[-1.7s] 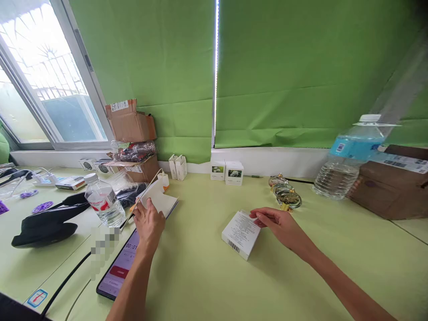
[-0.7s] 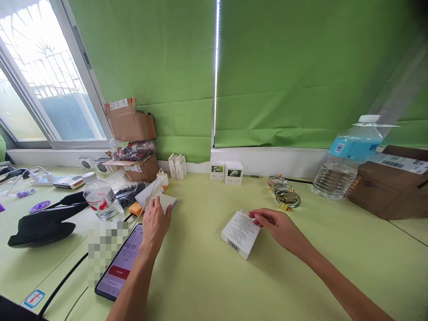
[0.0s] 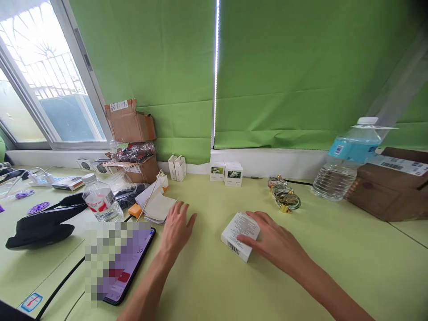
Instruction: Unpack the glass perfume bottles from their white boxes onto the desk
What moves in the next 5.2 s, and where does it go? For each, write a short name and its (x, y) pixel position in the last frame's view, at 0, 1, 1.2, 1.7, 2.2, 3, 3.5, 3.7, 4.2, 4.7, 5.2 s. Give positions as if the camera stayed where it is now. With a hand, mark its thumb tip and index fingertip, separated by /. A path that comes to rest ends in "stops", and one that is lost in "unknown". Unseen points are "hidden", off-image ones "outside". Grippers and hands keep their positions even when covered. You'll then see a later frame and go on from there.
white perfume box: (241, 235) (213, 211) (219, 214) (198, 199) (186, 168) stops
white perfume box with flower picture: (233, 175) (233, 175) (233, 175) (233, 175) (233, 175) (233, 175) (232, 175) (233, 185) (235, 238) (236, 247) (240, 249)
left hand: (194, 215)/(191, 206) (218, 227)/(210, 219) (220, 226)/(218, 223) (199, 210)/(198, 214) (192, 213)/(191, 221) (198, 217)/(196, 223) (201, 218)/(197, 224) (201, 219)/(198, 225) (230, 259)/(226, 216) (237, 262)/(234, 226) (238, 256)/(242, 231)
right hand: (243, 234)/(245, 215) (236, 238)/(229, 222) (228, 242)/(229, 219) (202, 213)/(203, 204) (187, 180)/(189, 177) (218, 182)/(215, 172) (240, 185)/(233, 172) (243, 190)/(237, 185) (253, 242)/(237, 236) (259, 244)/(251, 221) (259, 256)/(244, 240)

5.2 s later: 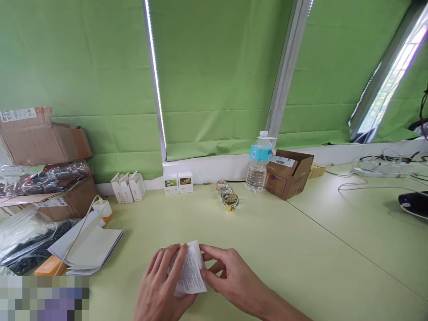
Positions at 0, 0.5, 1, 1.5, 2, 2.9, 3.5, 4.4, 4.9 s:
white perfume box with flower picture: (189, 269) (194, 265) (197, 265) (196, 263) (196, 263) (195, 263) (197, 264) (203, 261) (203, 260)
left hand: (188, 278)/(189, 249) (194, 275)/(186, 247) (196, 270)/(180, 250) (191, 270)/(181, 257) (188, 271)/(184, 246) (189, 272)/(178, 253) (185, 273)/(192, 259) (180, 273)/(189, 255) (180, 273)/(189, 256)
right hand: (203, 272)/(189, 259) (211, 262)/(200, 262) (217, 238)/(208, 230) (214, 252)/(208, 244) (217, 264)/(216, 271) (211, 256)/(209, 260) (215, 253)/(204, 256) (209, 272)/(199, 271) (209, 271)/(198, 264)

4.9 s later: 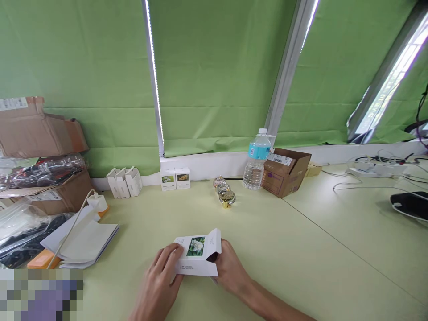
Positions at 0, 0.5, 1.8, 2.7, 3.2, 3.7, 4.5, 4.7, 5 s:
white perfume box with flower picture: (197, 255) (195, 249) (169, 228) stops
round glass perfume bottle: hidden (211, 248) (205, 252) (190, 254) (186, 252) (187, 254) stops
silver perfume cap: hidden hidden (218, 243) (212, 244) (205, 254) hidden hidden hidden hidden
left hand: (174, 268)/(184, 251) (173, 261)/(181, 244) (170, 254)/(163, 239) (189, 261)/(188, 250) (187, 258)/(185, 247) (189, 260)/(191, 247) stops
right hand: (203, 266)/(193, 259) (203, 254)/(198, 253) (216, 248)/(225, 251) (211, 249)/(207, 239) (212, 262)/(203, 256) (193, 251)/(189, 241) (194, 250)/(190, 252) stops

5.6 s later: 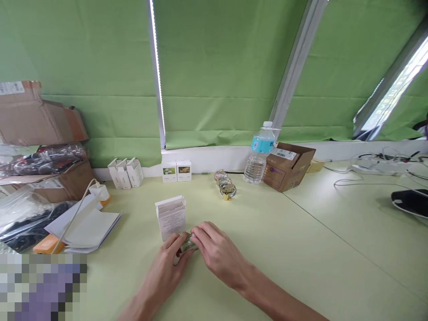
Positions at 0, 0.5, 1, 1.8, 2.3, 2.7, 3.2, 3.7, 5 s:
round glass perfume bottle: (187, 244) (187, 243) (188, 243) (194, 241) (193, 240) (192, 240) (192, 240) (192, 239) (219, 202)
small silver sprayer clip: (191, 235) (190, 233) (191, 231) (199, 213) (209, 237) (209, 238) (209, 236) (208, 229) (208, 229)
left hand: (190, 249)/(194, 237) (191, 248)/(193, 239) (192, 246)/(194, 236) (191, 247)/(192, 238) (191, 248)/(190, 238) (191, 247)/(190, 239) (190, 247)/(190, 238) (190, 247)/(189, 237) (185, 245)/(179, 232)
right hand: (195, 240)/(191, 242) (194, 237)/(192, 242) (193, 235)/(192, 240) (201, 212)/(197, 218) (213, 239)/(211, 245) (213, 240)/(210, 246) (213, 243)/(210, 241) (217, 226)/(210, 233) (224, 206)/(222, 197)

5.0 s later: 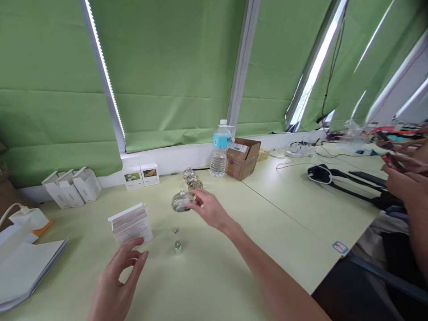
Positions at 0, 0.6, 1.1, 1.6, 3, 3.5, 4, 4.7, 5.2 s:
round glass perfume bottle: (183, 202) (200, 194) stops
small silver sprayer clip: (176, 230) (176, 230) (176, 230) (176, 230) (176, 230) (185, 215) (203, 199) (204, 193) hidden
left hand: (147, 255)/(143, 242) (151, 260)/(148, 254) (150, 257)/(150, 256) (151, 258)/(149, 255) (150, 262)/(150, 254) (150, 261)/(149, 255) (150, 262)/(149, 256) (138, 253)/(133, 256) (132, 245)/(126, 231)
right hand: (187, 204)/(186, 195) (203, 195)/(202, 189) (203, 193)/(201, 186) (196, 206)/(197, 207) (190, 210)/(191, 211) (188, 219)/(185, 220) (207, 202)/(203, 204) (205, 192)/(202, 197) (180, 211)/(177, 209)

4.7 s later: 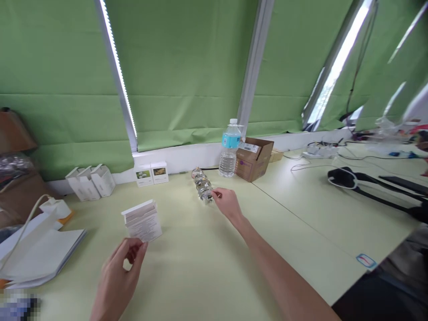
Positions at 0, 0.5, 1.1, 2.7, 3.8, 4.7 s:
white perfume box with flower picture: (142, 222) (144, 223) (166, 250) (150, 268) stops
white paper insert: hidden hidden hidden (142, 241) (122, 223) (34, 240)
left hand: (148, 248)/(143, 250) (142, 239)/(137, 226) (158, 253)/(164, 236) unknown
right hand: (214, 193)/(210, 197) (189, 210)/(185, 208) (182, 229)/(183, 232) (172, 226)/(166, 231) (170, 225)/(168, 209) (172, 227)/(168, 227)

